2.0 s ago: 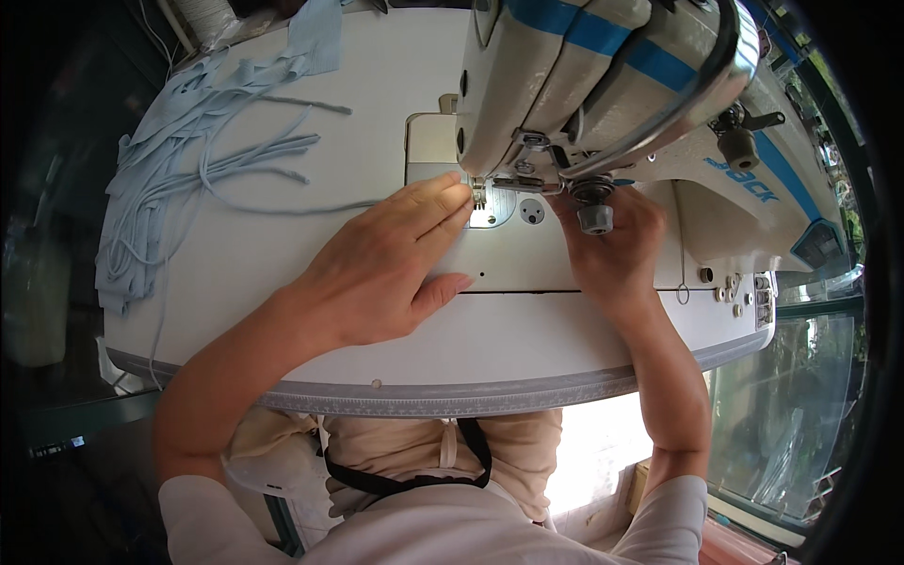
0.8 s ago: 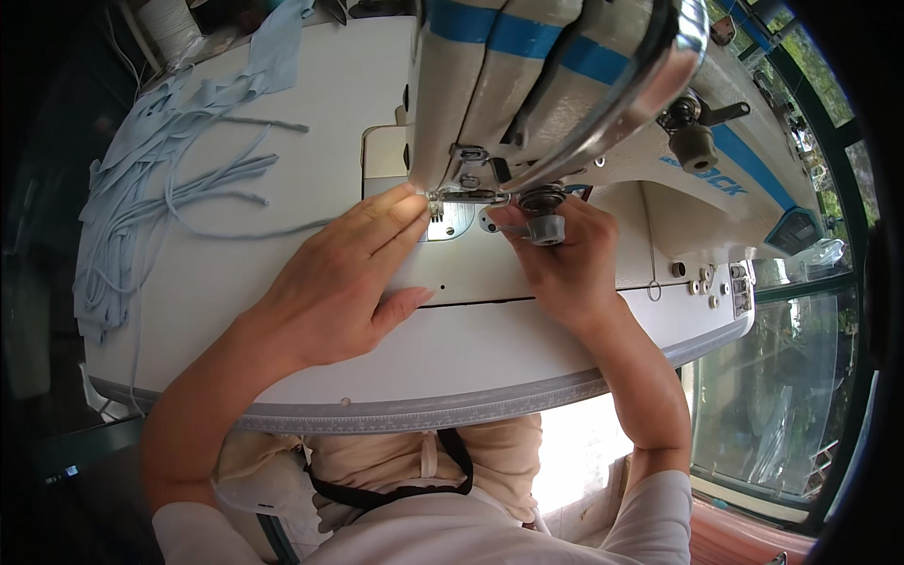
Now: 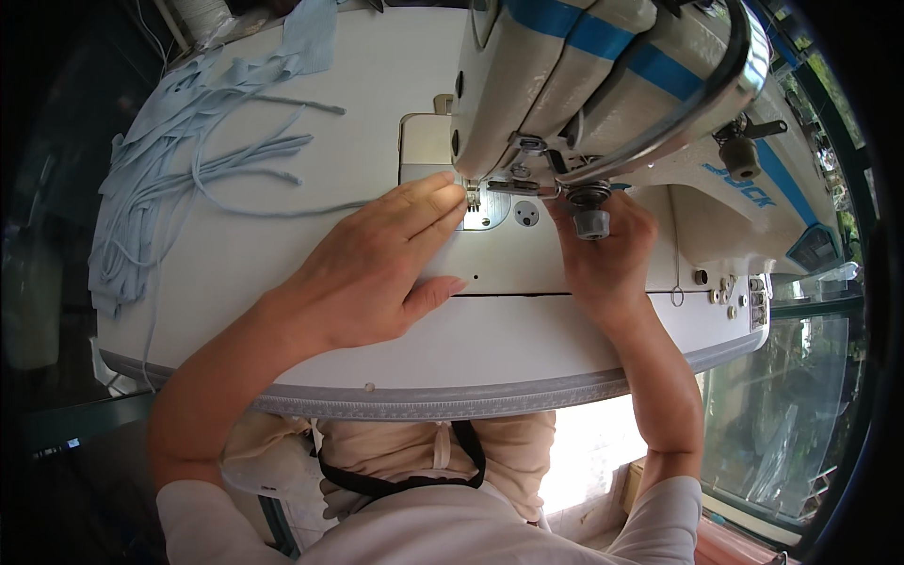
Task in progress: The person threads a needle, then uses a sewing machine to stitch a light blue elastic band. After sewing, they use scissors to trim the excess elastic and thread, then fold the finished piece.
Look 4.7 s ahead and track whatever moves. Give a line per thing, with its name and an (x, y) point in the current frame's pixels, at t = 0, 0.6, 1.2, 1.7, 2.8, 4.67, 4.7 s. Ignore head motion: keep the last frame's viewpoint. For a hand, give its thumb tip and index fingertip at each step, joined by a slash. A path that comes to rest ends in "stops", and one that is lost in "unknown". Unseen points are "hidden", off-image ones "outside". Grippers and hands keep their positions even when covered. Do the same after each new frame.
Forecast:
metal tweezers: (562, 226) (570, 225) (564, 231) (535, 233) (525, 211) (502, 217) (501, 218)
light blue fabric cord: (196, 165) (198, 168) (193, 174) (187, 176) (371, 93) stops
light blue fabric cord: hidden hidden hidden hidden (180, 247) (191, 228) (190, 229)
left hand: (446, 281)/(462, 204) (447, 281)/(463, 205) (427, 229)/(432, 191) (287, 192)/(291, 184) (439, 226)/(432, 223) (446, 282)/(464, 208) (446, 282)/(464, 209)
right hand: (571, 220)/(566, 212) (542, 220)/(528, 197) (549, 225)/(537, 209) (539, 230)/(522, 216) (529, 228)/(542, 220) (534, 230)/(524, 216) (532, 231)/(520, 218)

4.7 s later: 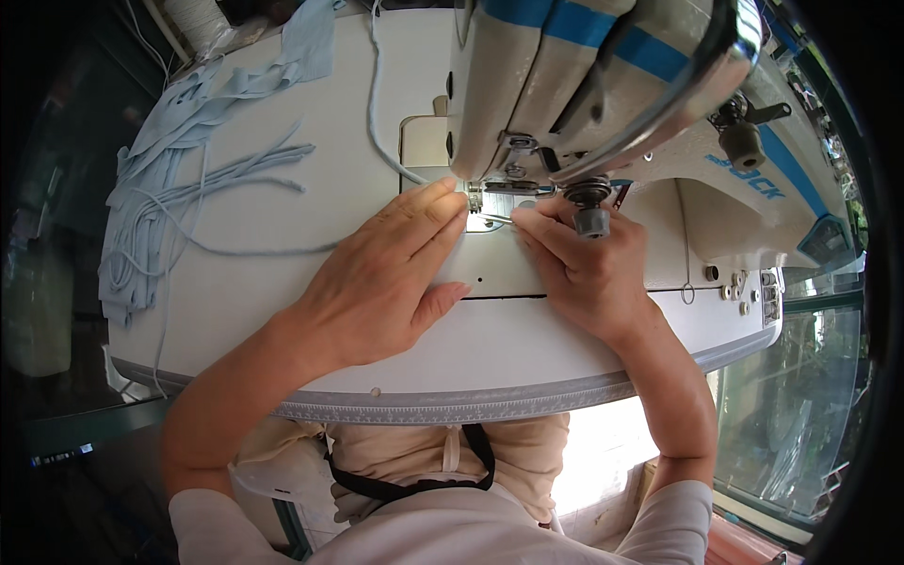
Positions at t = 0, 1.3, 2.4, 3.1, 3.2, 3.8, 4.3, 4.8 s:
metal tweezers: (503, 219) hidden hidden (566, 228) (579, 236) hidden hidden hidden
right hand: (536, 231)/(523, 218) (547, 213)/(568, 224) (566, 220)/(563, 215) (547, 216)/(551, 213) (545, 215)/(545, 206) (542, 203)/(564, 217) (544, 198)/(559, 205) (548, 202)/(547, 193)

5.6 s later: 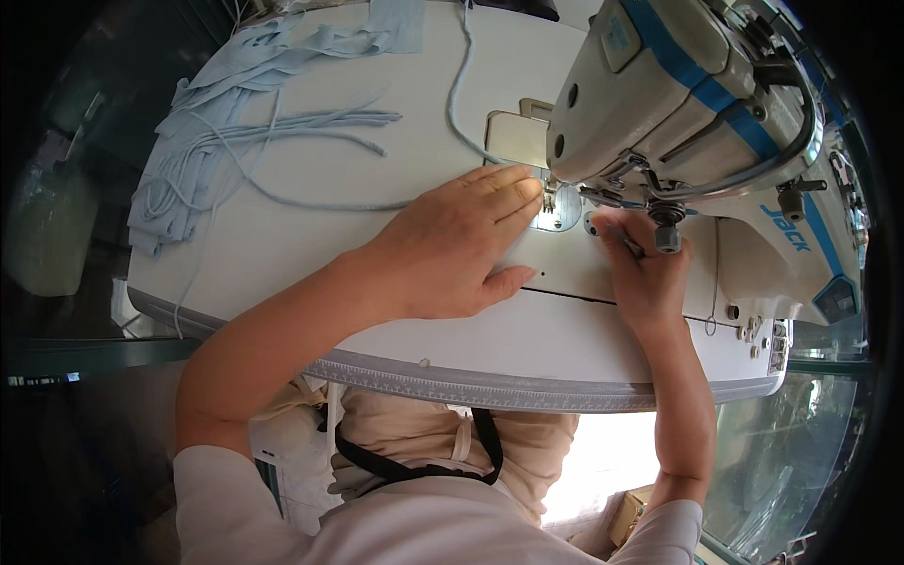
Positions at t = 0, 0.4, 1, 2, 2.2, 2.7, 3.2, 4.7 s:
metal tweezers: (631, 244) (621, 260) (605, 258) (608, 264) (592, 251) (570, 234) (556, 236) (559, 238)
light blue fabric cord: (249, 178) (377, 118) (529, 82) stops
light blue fabric cord: hidden hidden hidden (329, 95) (261, 177) (276, 177) (275, 175) (268, 183)
left hand: (518, 264)/(535, 198) (348, 112)/(353, 105) (363, 148)/(370, 133) (335, 106)/(331, 100) (475, 217)/(490, 213) (500, 221)/(513, 217) (494, 243)/(525, 233) (499, 270)/(527, 239)
right hand: (599, 231)/(594, 216) (600, 240)/(595, 230) (594, 247)/(586, 234) (596, 248)/(591, 239) (579, 249)/(579, 234) (583, 247)/(583, 229) (586, 251)/(583, 246) (581, 250)/(584, 252)

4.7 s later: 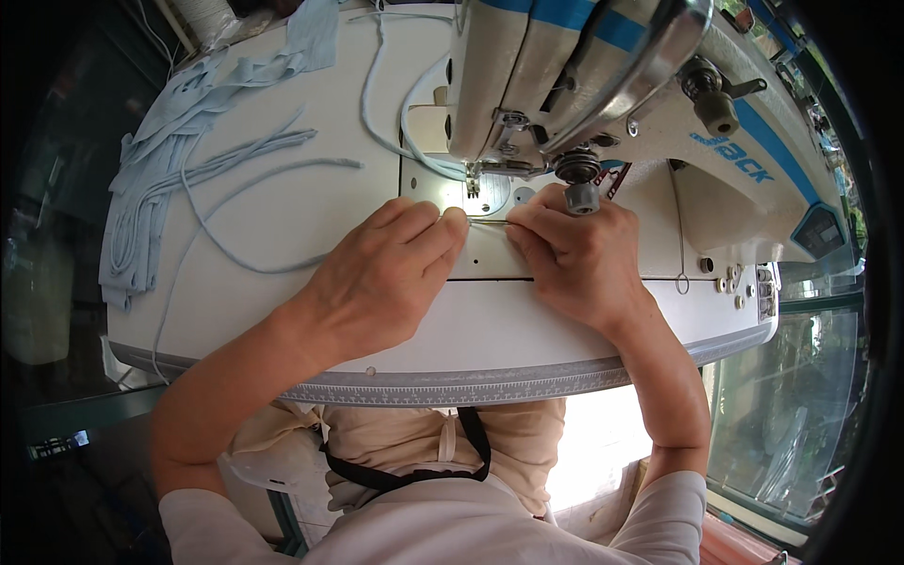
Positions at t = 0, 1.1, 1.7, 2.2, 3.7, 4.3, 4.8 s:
metal tweezers: (494, 222) (495, 204) (497, 199) (495, 198) hidden hidden hidden
left hand: (436, 266)/(459, 229) (443, 265)/(459, 202) (447, 262)/(458, 193) stops
right hand: (520, 230)/(524, 230) (516, 207)/(528, 214) (515, 200)/(538, 218) (522, 209)/(524, 209) (559, 197)/(566, 197) stops

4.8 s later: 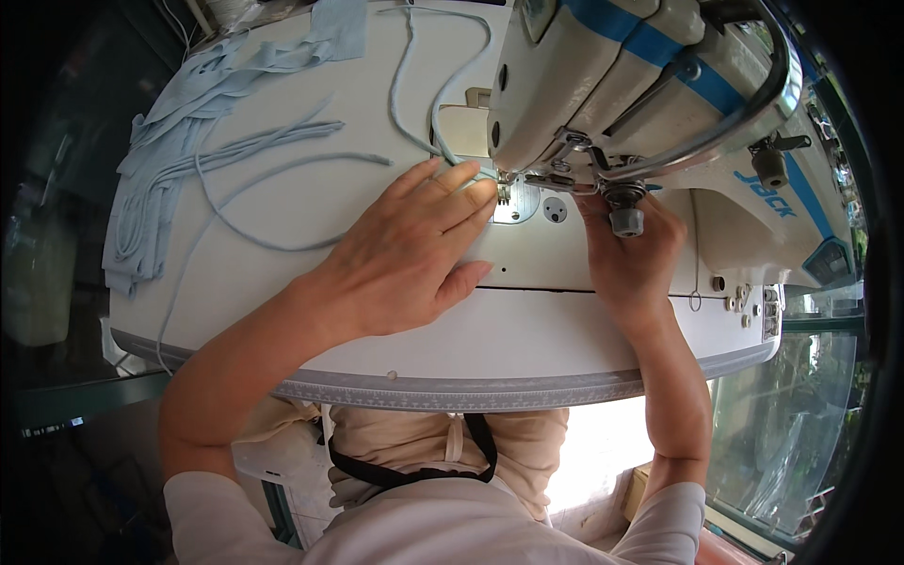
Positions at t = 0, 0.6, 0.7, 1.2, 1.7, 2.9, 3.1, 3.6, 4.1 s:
metal tweezers: hidden hidden hidden hidden hidden (602, 233) (596, 234) (579, 240) (572, 239)
light blue fabric cord: (215, 205) (215, 206) (215, 205) (211, 208) (214, 205) (333, 152) (250, 56) (310, 114) (310, 114)
light blue fabric cord: (263, 178) (263, 178) (263, 178) (263, 178) (263, 178) (263, 178) (263, 178) (317, 158) (411, 116)
right hand: (586, 206)/(597, 214) (572, 205)/(576, 198) (574, 206)/(572, 195) (570, 207)/(567, 192) (578, 203)/(578, 195) (573, 214)/(573, 214) (565, 213)/(567, 212) (552, 215)/(554, 215) (544, 218)/(546, 215)

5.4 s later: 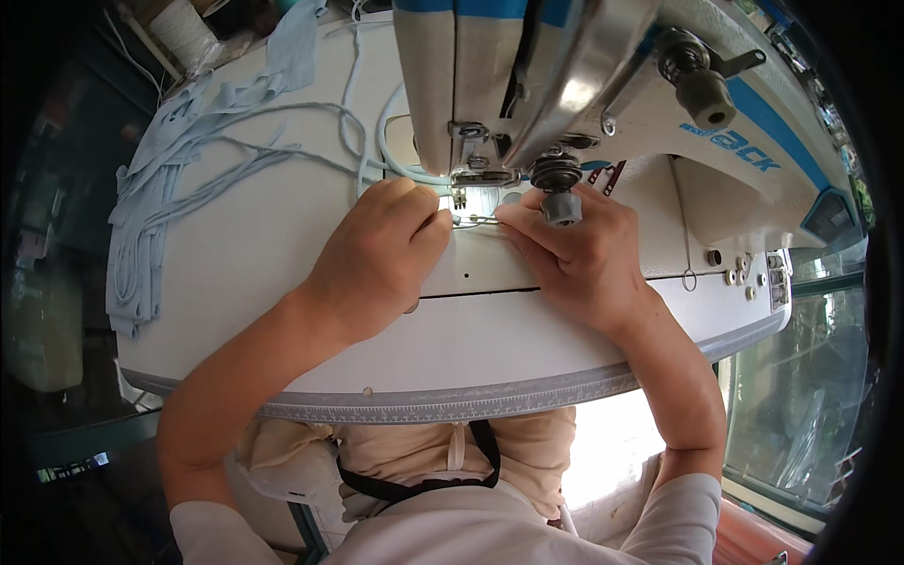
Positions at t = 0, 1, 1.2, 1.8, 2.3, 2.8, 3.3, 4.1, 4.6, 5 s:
metal tweezers: (484, 220) (486, 216) (482, 212) (489, 213) (487, 209) (486, 207) (483, 207) (511, 215) hidden hidden
left hand: (426, 239)/(451, 216) (422, 269)/(454, 219) (426, 270)/(453, 217) (432, 270)/(451, 217) (432, 269)/(451, 213) (431, 269)/(450, 213) (425, 271)/(445, 210) (423, 270)/(444, 211) (431, 266)/(450, 205) (430, 267)/(449, 208)
right hand: (515, 229)/(529, 235) (524, 221)/(513, 212) (509, 215)/(523, 229) (513, 216)/(531, 231) (511, 213)/(520, 218) (511, 213)/(518, 221) (518, 228)/(527, 236) (518, 223)/(535, 229) (544, 196)/(565, 207) (554, 197)/(562, 201)

